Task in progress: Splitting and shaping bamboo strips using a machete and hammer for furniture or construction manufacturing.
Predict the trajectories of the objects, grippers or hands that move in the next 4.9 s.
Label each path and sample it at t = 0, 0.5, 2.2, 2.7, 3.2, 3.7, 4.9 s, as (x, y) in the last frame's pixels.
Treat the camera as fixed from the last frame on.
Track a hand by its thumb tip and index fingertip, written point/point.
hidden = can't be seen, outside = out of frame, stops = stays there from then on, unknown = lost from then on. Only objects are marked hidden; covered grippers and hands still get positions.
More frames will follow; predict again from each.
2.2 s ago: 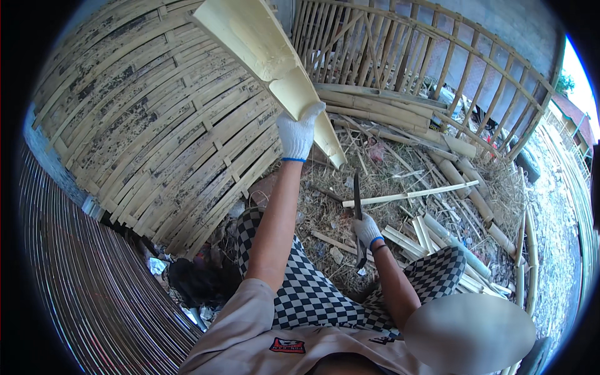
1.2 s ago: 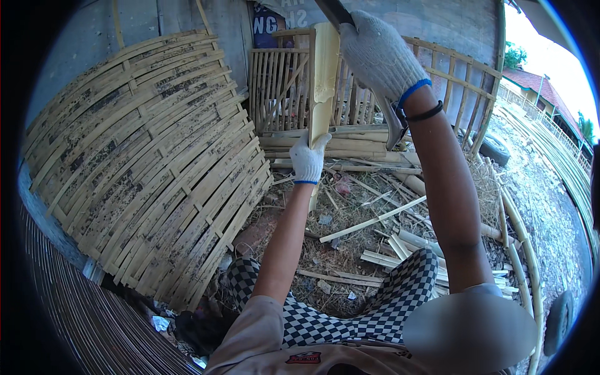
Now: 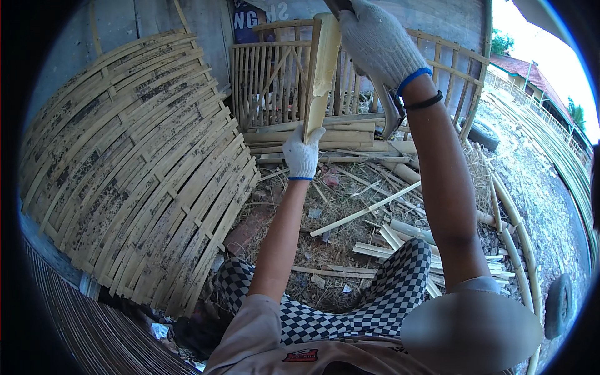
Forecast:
wide split bamboo piece: (319, 98) (329, 86) hidden (321, 109) (299, 100) (302, 96) (263, 142)
machete: (344, 9) (425, 91) hidden (336, 53) (310, 53) (379, 130) (385, 130)
left hand: (323, 128)/(312, 130) (327, 120)/(314, 119) (356, 74)/(343, 76) (331, 156)/(321, 142) (307, 136)/(302, 136) (324, 121)/(309, 113) (299, 149)/(283, 142)
right hand: (348, 12)/(353, 18) (349, 12)/(356, 12) (384, 25)/(383, 37) (340, 66)/(346, 67) (311, 74)/(319, 79) (329, 75)/(332, 66) (272, 125)/(284, 127)

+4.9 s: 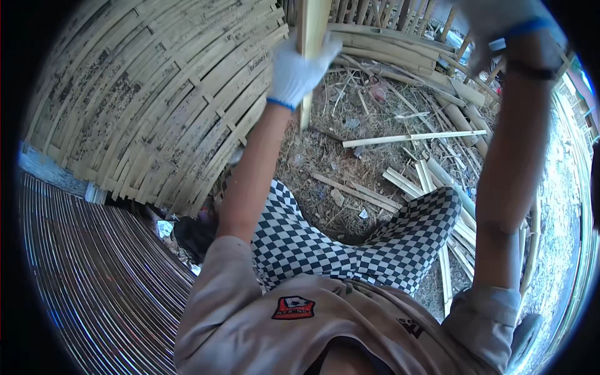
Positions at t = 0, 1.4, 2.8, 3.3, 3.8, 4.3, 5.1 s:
wide split bamboo piece: (312, 33) (310, 46) (309, 51) (331, 57) (321, 76) (327, 67) (324, 76)
machete: (480, 58) (320, 35) (316, 65) (342, 59) (326, 70) (342, 77) (329, 89)
left hand: (355, 49)/(337, 38) (318, 84)/(312, 85) (321, 103)/(314, 101) (337, 104)/(333, 105) (330, 129)/(316, 122) (333, 120)/(337, 116) (335, 143)/(323, 127)
right hand: (330, 2)/(345, 11) (315, 51)/(325, 65) (319, 80)/(327, 81) (352, 72)/(356, 65) (329, 87)/(335, 85) (349, 93)/(355, 94) (333, 103)/(339, 100)

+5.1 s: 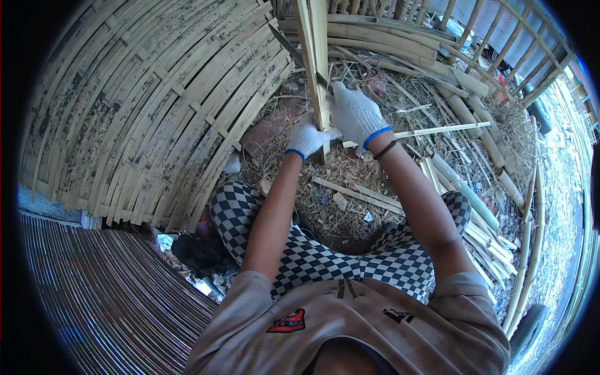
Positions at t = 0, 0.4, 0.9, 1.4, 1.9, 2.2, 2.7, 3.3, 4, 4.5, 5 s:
wide split bamboo piece: (315, 66) (316, 61) (341, 60) (323, 59) (350, 43) (346, 51) (314, 33) (336, 49) (326, 74) (305, 80) (255, 69)
machete: (322, 82) (335, 82) (366, 42) (326, 95) (362, 53) (340, 106) (330, 118) (340, 112) (337, 148) (358, 163) (334, 169)
narrow bamboo strip: hidden hidden hidden hidden hidden hidden (334, 35) (352, 41) (345, 101) stops
left hand: (332, 140)/(317, 122) (338, 121)/(334, 115) (355, 108)/(335, 95) (325, 120)/(322, 116) (353, 105)/(344, 97) (324, 141)/(307, 124) (328, 46)/(316, 42) (351, 51)/(345, 46) (348, 57)/(344, 58) (317, 44)/(320, 49) (255, 42)/(272, 52)
right hand: (328, 99)/(334, 95) (346, 100)/(347, 96) (364, 70)/(370, 66) (329, 115)/(336, 110) (365, 76)/(369, 73) (341, 120)/(347, 117) (320, 127)/(326, 141) (338, 126)/(345, 136) (331, 154)/(340, 162) (354, 175)/(360, 185) (333, 185)/(343, 191)

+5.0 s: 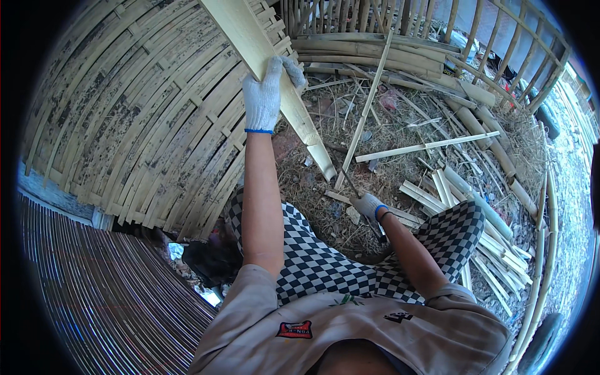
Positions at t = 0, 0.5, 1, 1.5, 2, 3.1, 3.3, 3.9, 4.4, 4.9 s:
wide split bamboo piece: (277, 80) (262, 73) (261, 74) (228, 95) (223, 101) (256, 14) outside (311, 2) outside (308, 7)
machete: (351, 184) (353, 185) (348, 184) (352, 189) (355, 179) (384, 7) hidden hidden hidden hidden
left hand: (276, 55)/(291, 65) (262, 53)/(276, 59) (258, 50)/(274, 58) (198, 60)/(220, 62) (189, 66)/(214, 69) (287, 64)/(295, 67) (308, 62)/(316, 67) (323, 65)/(329, 69) (330, 51)/(335, 60) (339, 87)/(338, 88)
right hand: (349, 199)/(360, 206) (353, 200)/(362, 207) (347, 195)/(355, 204) (352, 200)/(361, 204) (354, 192)/(364, 201) (391, 55)/(386, 57) unknown

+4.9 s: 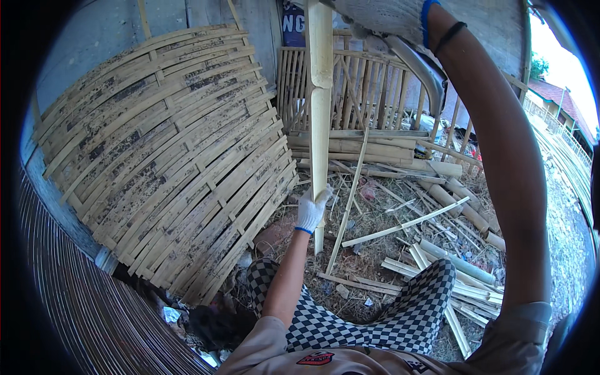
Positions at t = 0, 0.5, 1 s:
wide split bamboo piece: (320, 117) (309, 122) (305, 120)
machete: (403, 52) (413, 69) (388, 78)
left hand: (339, 185)/(337, 185) (326, 197)/(325, 199) (326, 197)/(321, 196)
right hand: (366, 4)/(382, 16) (353, 18)/(371, 20) (328, 30)/(344, 50)

